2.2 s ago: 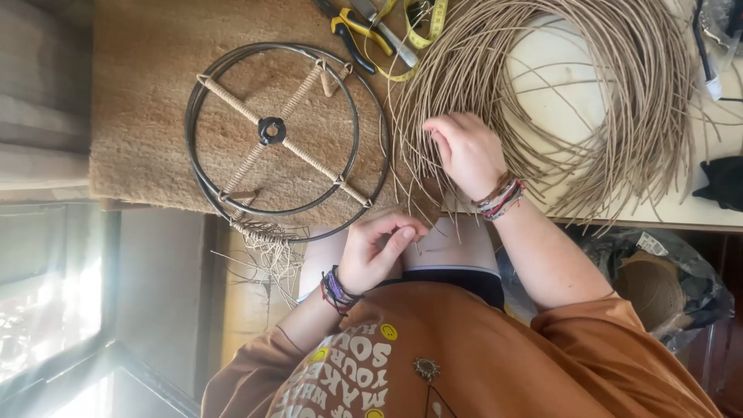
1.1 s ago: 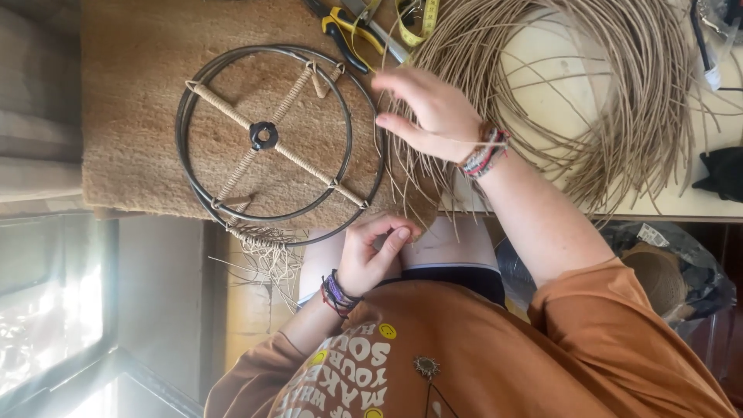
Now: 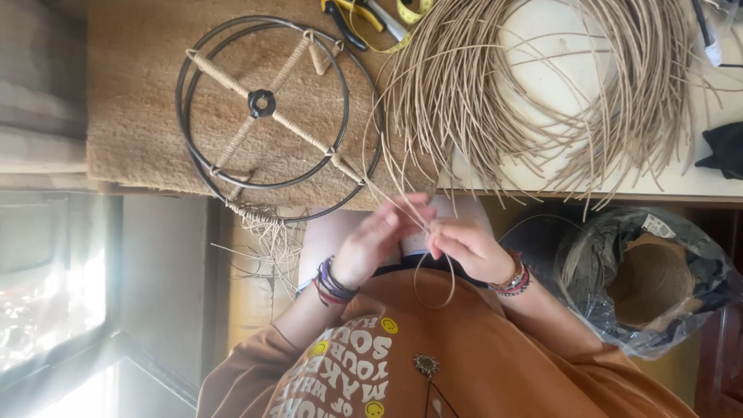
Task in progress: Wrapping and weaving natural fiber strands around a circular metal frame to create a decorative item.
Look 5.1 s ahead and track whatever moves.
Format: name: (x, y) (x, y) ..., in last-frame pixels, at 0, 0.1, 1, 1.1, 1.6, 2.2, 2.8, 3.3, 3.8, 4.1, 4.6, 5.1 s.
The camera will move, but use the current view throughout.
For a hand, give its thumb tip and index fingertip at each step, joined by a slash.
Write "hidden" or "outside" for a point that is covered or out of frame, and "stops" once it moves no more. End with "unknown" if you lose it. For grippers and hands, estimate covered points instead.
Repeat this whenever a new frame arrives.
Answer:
tan fiber strand: (427, 236) (424, 244) (427, 267) (424, 269) (375, 222) (384, 215) (391, 271) (386, 264) (372, 248) (360, 225) (342, 248) (329, 226)
left hand: (396, 211)/(424, 193) (358, 182)/(386, 199) (385, 192)/(413, 184) (374, 188)/(403, 191) (265, 189)/(288, 175) (247, 198)/(269, 182) (342, 233)/(317, 208) (374, 256)/(370, 265) (343, 197)/(348, 207) (331, 207)/(320, 198) (330, 263)/(331, 230) (253, 208)/(270, 232)
right hand: (436, 235)/(434, 257) (436, 247)/(440, 268) (428, 241)/(423, 256) (441, 233)/(432, 247) (465, 248)/(457, 258) (455, 226)/(457, 235) (336, 198)/(327, 194) (370, 225)/(363, 229) (364, 217)/(361, 199) (366, 228)/(363, 227) (363, 223)/(350, 223) (345, 226)/(357, 230)

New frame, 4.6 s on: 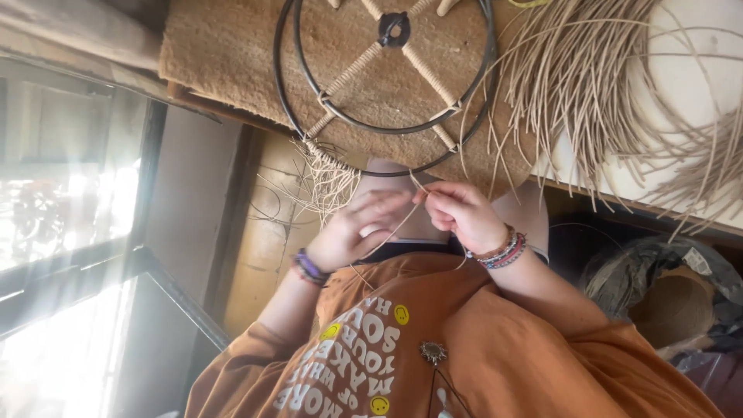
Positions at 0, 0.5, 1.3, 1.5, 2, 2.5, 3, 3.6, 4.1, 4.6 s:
round metal lampshade frame: (389, 52) (389, 52) (389, 52) (389, 52) (379, 59) (377, 61) (381, 61) (380, 55) stops
tan fiber strand: (406, 218) (395, 191) (393, 205) (396, 206) (395, 215) (390, 216) (385, 223) hidden hidden hidden
tan fiber strand: hidden hidden hidden hidden hidden hidden hidden hidden (507, 176) (467, 249)
left hand: (394, 232)/(406, 197) (328, 153)/(336, 183) (322, 204)/(331, 225) (380, 227)/(382, 244) (387, 172)/(402, 201) (385, 184)/(403, 180) (367, 173)/(377, 179) (330, 192)/(325, 191) (406, 184)/(430, 183) (379, 178)/(393, 204)
right hand: (431, 197)/(417, 194) (407, 195)/(419, 204) (406, 203)/(390, 204) (403, 204)/(403, 218) (404, 182)/(394, 165) (399, 174)/(399, 170) (401, 175)/(401, 170) (493, 122)/(488, 123) (505, 89)/(493, 90) (543, 202)/(522, 201)

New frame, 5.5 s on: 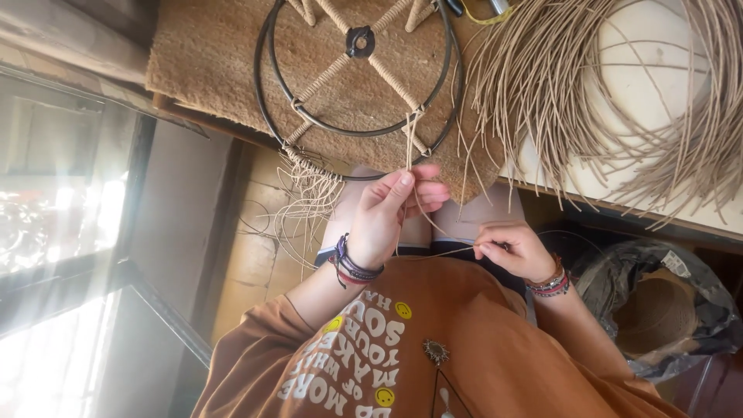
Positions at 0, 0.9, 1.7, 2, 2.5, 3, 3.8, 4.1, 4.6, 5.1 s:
round metal lampshade frame: (360, 63) (360, 63) (360, 63) (360, 63) (360, 63) (360, 63) (360, 63) (360, 63) (360, 63) (378, 64)
tan fiber strand: (427, 221) (415, 203) (411, 242) (414, 238) (422, 223) (405, 187) (387, 186) (386, 186) (389, 206) (384, 223)
left hand: (407, 174)/(431, 169) (300, 165)/(322, 176) (387, 197)/(373, 165) (405, 221)/(396, 233) (410, 174)/(406, 173) (385, 202)/(396, 198) (310, 142)/(324, 176) (291, 134)/(308, 169) (383, 237)/(382, 263) (385, 179)/(401, 199)
right hand: (478, 245)/(478, 260) (486, 226)/(484, 234) (394, 171)/(393, 173) (408, 199)/(409, 181) (419, 192)/(421, 175) (423, 200)/(409, 199) (399, 195)/(412, 207) (400, 196)/(414, 206) (397, 202)/(402, 218) (404, 188)/(395, 172)

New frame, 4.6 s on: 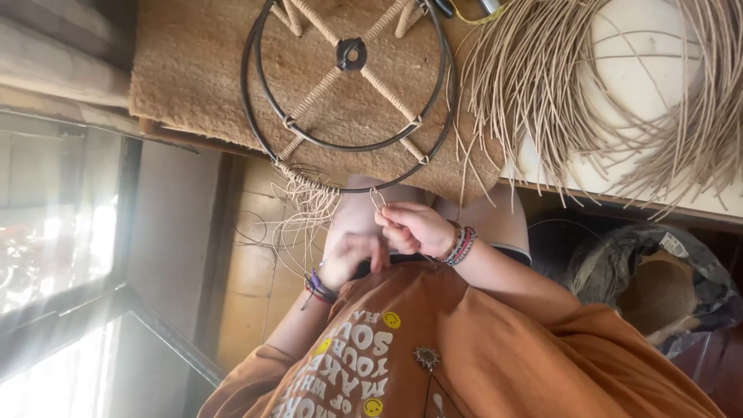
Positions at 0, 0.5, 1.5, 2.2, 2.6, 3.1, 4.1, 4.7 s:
tan fiber strand: (378, 211) (376, 228) (357, 231) hidden hidden hidden hidden hidden
tan fiber strand: hidden hidden hidden hidden (498, 75) (524, 140) (448, 211) (432, 208)
left hand: (374, 244)/(376, 269) (374, 183)/(391, 202) (340, 192)/(348, 185) (320, 204)/(315, 211) (412, 221)/(407, 219) (432, 170)/(462, 152) (439, 199)/(454, 193) (404, 183)/(426, 193)
right hand: (386, 206)/(393, 222) (392, 192)/(382, 177) (387, 182)/(385, 179) (510, 67)/(507, 66) (512, 41)/(503, 36) (520, 130)/(494, 134) (459, 218)/(448, 238) (461, 217)/(450, 233)

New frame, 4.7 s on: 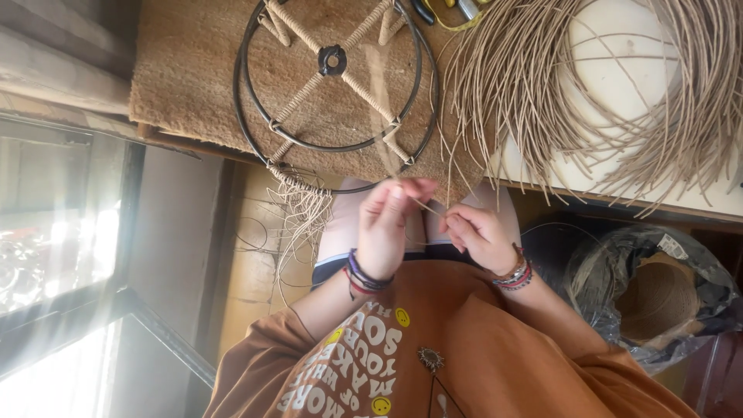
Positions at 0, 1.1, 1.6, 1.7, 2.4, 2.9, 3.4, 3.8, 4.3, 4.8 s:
tan fiber strand: (425, 207) (393, 194) (391, 198) (391, 198) (392, 229) (357, 260) (381, 247) (404, 222) (405, 213) (389, 230)
left hand: (397, 182)/(418, 191) (330, 162)/(344, 150) (315, 161)/(329, 146) (315, 164)/(328, 149) (319, 232)/(359, 225) (369, 220)/(370, 187) (384, 203)/(372, 189) (406, 239)/(409, 239) (385, 183)/(380, 167) (377, 262)/(377, 201)
right hand: (454, 215)/(444, 231) (472, 228)/(470, 240) (471, 231)/(465, 246) (470, 230)/(466, 245) (467, 236)/(464, 244) (404, 240)/(396, 242) (381, 190)/(385, 189) (414, 221)/(395, 213) (406, 207)/(403, 204) (406, 205)/(395, 208)

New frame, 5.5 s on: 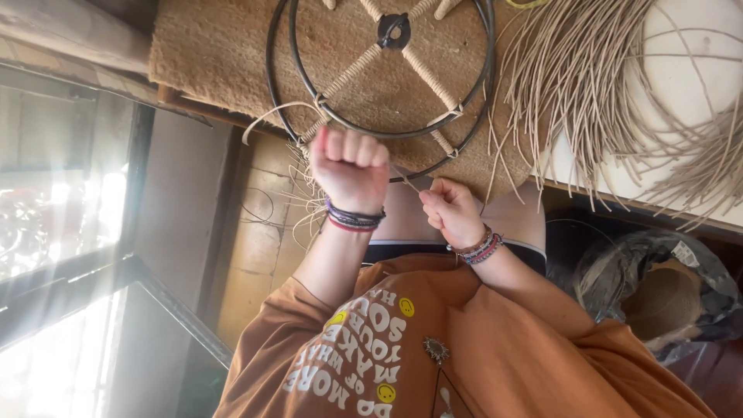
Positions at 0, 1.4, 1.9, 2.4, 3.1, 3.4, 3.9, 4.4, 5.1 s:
round metal lampshade frame: (388, 56) (384, 54) (392, 55) (384, 63) (400, 48) (393, 51) (379, 52) (367, 46) (392, 57)
tan fiber strand: (404, 179) (396, 217) (397, 222) (382, 229) hidden hidden hidden hidden hidden
left hand: (318, 127)/(331, 161) (392, 181)/(400, 205) (385, 182)/(400, 171) (374, 187)/(392, 202) (339, 208)/(321, 197) (356, 181)/(346, 186) (374, 179)/(364, 161) (362, 178)/(359, 165) (358, 158)/(309, 142)
right hand: (419, 191)/(434, 203) (412, 173)/(412, 166) (421, 171)/(420, 163) (384, 182)/(394, 177) (368, 176)/(379, 168) (371, 175)/(375, 170) (367, 178)/(376, 164) (374, 178)/(383, 174) (363, 182)/(364, 172)

